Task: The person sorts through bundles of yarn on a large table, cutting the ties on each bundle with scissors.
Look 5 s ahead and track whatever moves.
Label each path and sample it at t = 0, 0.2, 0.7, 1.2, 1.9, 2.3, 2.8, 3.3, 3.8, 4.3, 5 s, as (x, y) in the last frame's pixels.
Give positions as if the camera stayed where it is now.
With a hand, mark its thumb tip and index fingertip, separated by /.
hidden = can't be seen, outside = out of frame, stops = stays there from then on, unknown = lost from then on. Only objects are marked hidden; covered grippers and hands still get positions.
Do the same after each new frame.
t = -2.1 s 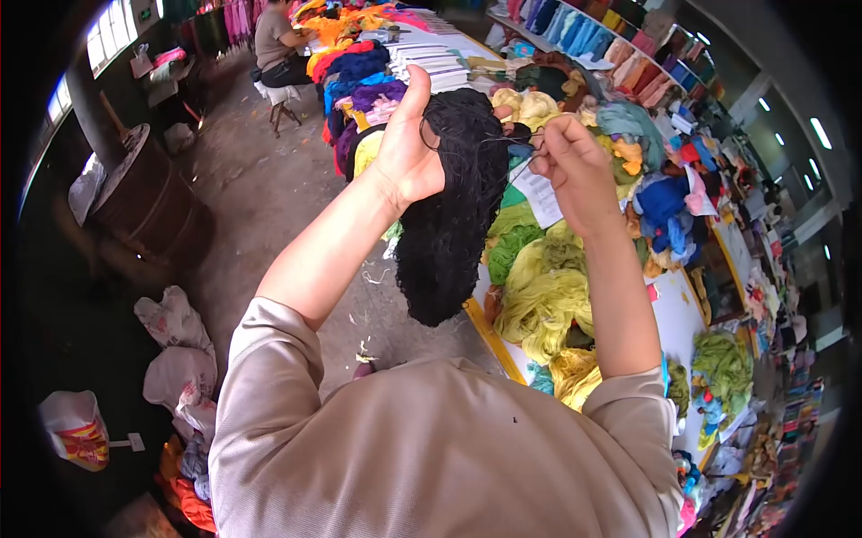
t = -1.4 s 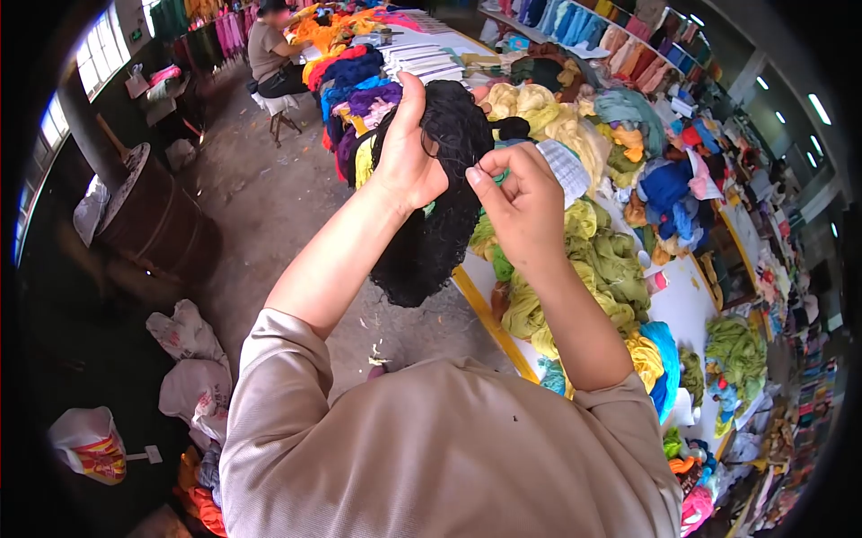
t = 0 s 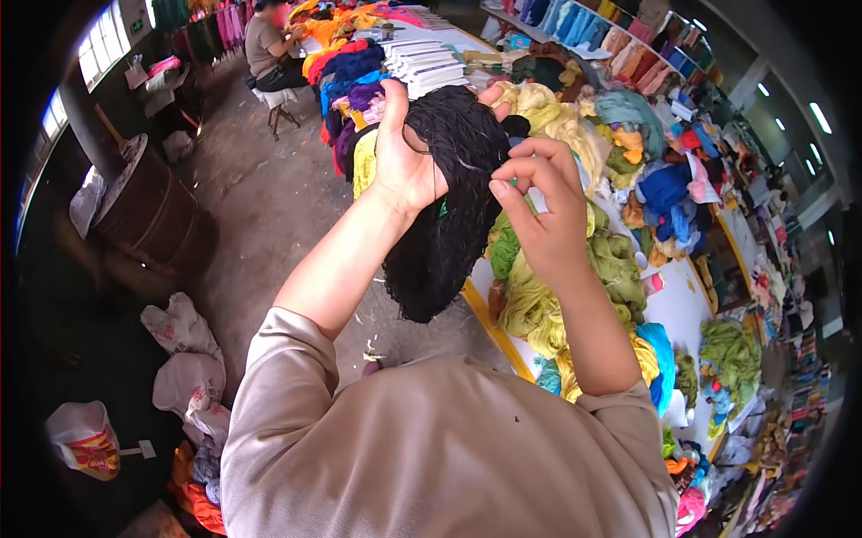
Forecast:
left hand: (382, 80)/(479, 82) (382, 80)/(485, 84) (399, 85)/(489, 100) (418, 89)/(498, 110) (407, 83)/(490, 88) (401, 89)/(492, 101) (403, 87)/(489, 87) (436, 111)/(498, 89) (418, 104)/(485, 81) (391, 94)/(478, 82) (404, 101)/(477, 93)
right hand: (497, 188)/(503, 176) (497, 205)/(502, 187) (529, 177)/(534, 173) (543, 163)/(542, 158) (597, 142)/(584, 133) (580, 146)/(568, 135) (559, 160)/(572, 141) (499, 177)/(507, 178) (487, 215)/(495, 209) (481, 227)/(498, 215) (522, 218)/(524, 209)

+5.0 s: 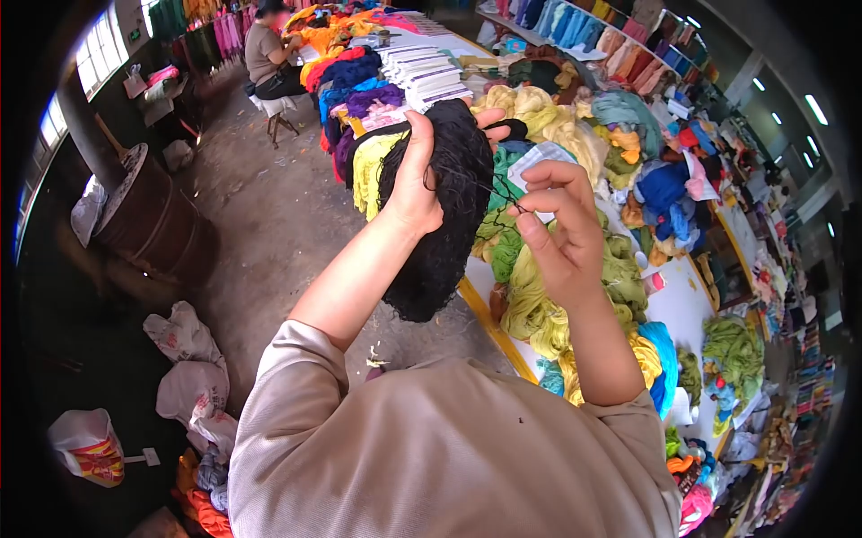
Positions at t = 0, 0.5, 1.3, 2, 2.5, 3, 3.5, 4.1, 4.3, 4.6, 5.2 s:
black yarn hank: (448, 213) (449, 224) (454, 223) (453, 229) (456, 231) (458, 233) (455, 228) (457, 223) (446, 227) (448, 229) (444, 241)
left hand: (403, 109)/(473, 99) (435, 115)/(489, 113) (439, 118)/(493, 136) (421, 124)/(501, 145) (429, 133)/(503, 142) (453, 151)/(498, 147) (440, 154)/(497, 148) (437, 180)/(461, 158) (423, 140)/(480, 148) (415, 139)/(477, 147) (427, 146)/(485, 155)
right hand: (519, 220)/(521, 211) (559, 193)/(552, 184) (564, 181)/(562, 165) (501, 202)/(513, 188) (509, 180)/(505, 183) (483, 201)/(496, 185) (493, 183)/(499, 179) (503, 173)/(498, 174) (491, 169)/(491, 175) (490, 163)/(493, 163) (474, 202)/(482, 184)

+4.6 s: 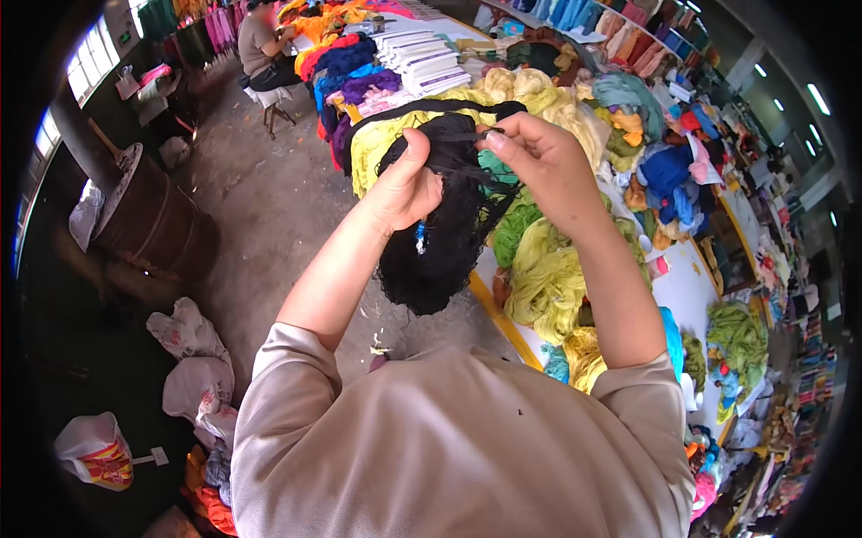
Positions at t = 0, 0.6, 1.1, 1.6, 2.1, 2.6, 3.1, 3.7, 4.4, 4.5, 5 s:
black yarn hank: (446, 215) (441, 227) (436, 230) (437, 224) (424, 207) (430, 189) (455, 195) (441, 194) (463, 208) stops
left hand: (408, 121)/(475, 128) (421, 129)/(483, 137) (443, 175)/(476, 183) (445, 152)/(473, 136) (383, 87)/(458, 101) (322, 107)/(450, 75) (343, 94)/(463, 76) (341, 97)/(450, 76) (391, 96)/(492, 108) (398, 97)/(498, 113) (437, 123)/(488, 129)
right hand: (489, 144)/(492, 145) (472, 186)/(481, 167) (504, 138)/(494, 134) (514, 124)/(498, 124) (450, 295)/(432, 278) (510, 142)/(504, 126) (517, 159)/(529, 124) (526, 194)/(542, 185) (566, 141)/(565, 140) (577, 135)/(570, 135) (595, 126)/(585, 121)

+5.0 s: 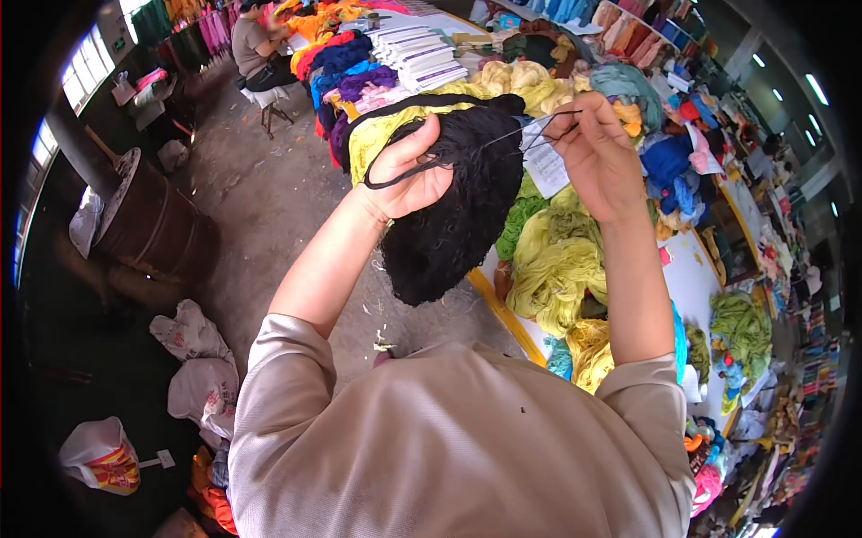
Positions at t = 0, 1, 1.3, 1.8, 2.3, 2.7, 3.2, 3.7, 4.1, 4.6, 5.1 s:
black yarn hank: (461, 204) (425, 166) (421, 184) (439, 190) (453, 201) (444, 198) (454, 199) stops
left hand: (429, 115)/(482, 120) (323, 119)/(429, 55) (319, 61)/(400, 40) (373, 58)/(436, 59) (399, 63)/(451, 63) (413, 61)/(454, 68) (421, 69)/(457, 75) (430, 68)/(463, 78) (442, 72)/(465, 78) (464, 83)/(473, 84) (439, 77)/(463, 85)
right hand: (590, 113)/(580, 109) (580, 122)/(575, 123) (581, 116)/(574, 119) (520, 162)/(526, 134) (474, 186)/(493, 169) (499, 156)/(497, 157) (484, 173)/(490, 173) (522, 150)/(518, 160) (509, 165)/(512, 162) (507, 170)/(516, 172) (520, 161)/(517, 172)

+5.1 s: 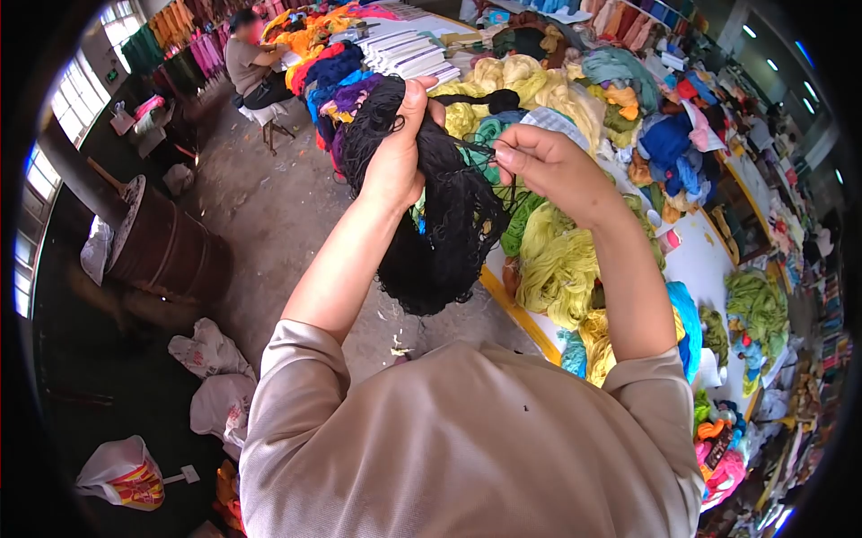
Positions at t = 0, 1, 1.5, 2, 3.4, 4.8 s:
black yarn hank: (442, 196) (393, 161) (407, 179) (398, 183) (415, 213) (411, 208)
left hand: (409, 84)/(436, 87) (285, 81)/(377, 26) (308, 91)/(399, 42) (310, 97)/(394, 58) (395, 88)/(410, 77) (376, 111)/(440, 103)
right hand: (498, 156)/(498, 167) (457, 175)/(451, 152) (466, 181)/(467, 163) (457, 198)/(465, 190) (519, 118)/(515, 124) (462, 164)/(465, 168)

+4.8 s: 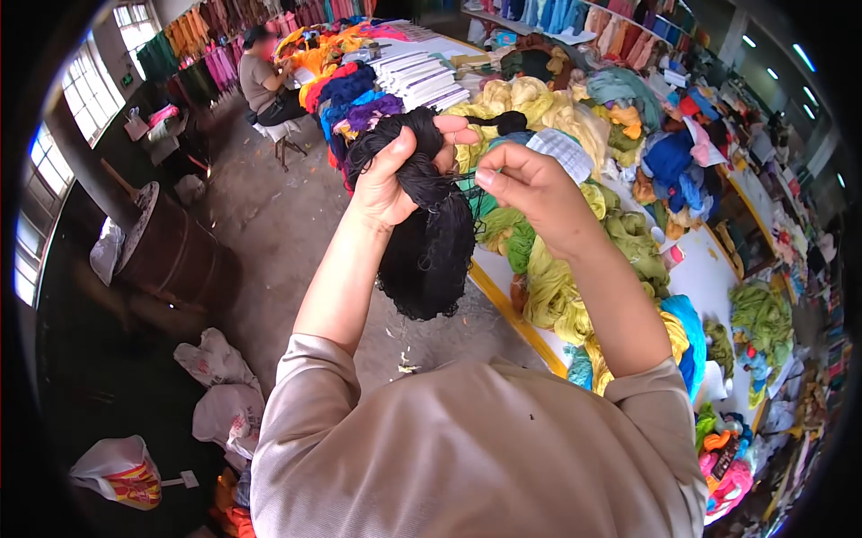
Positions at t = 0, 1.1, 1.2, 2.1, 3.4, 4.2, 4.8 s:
black yarn hank: (431, 215) (426, 195) (425, 196) (420, 206) stops
left hand: (403, 127)/(457, 122) (325, 142)/(403, 107) (326, 144)/(403, 109) (332, 151)/(420, 117) (344, 143)/(424, 95) (353, 145)/(434, 85) (446, 185)/(437, 88)
right hand: (478, 177)/(480, 181) (379, 307)/(365, 242) (383, 306)/(368, 242) (448, 221)/(454, 214) (438, 221)/(447, 198) (457, 215)/(458, 200) (534, 172)/(505, 162)

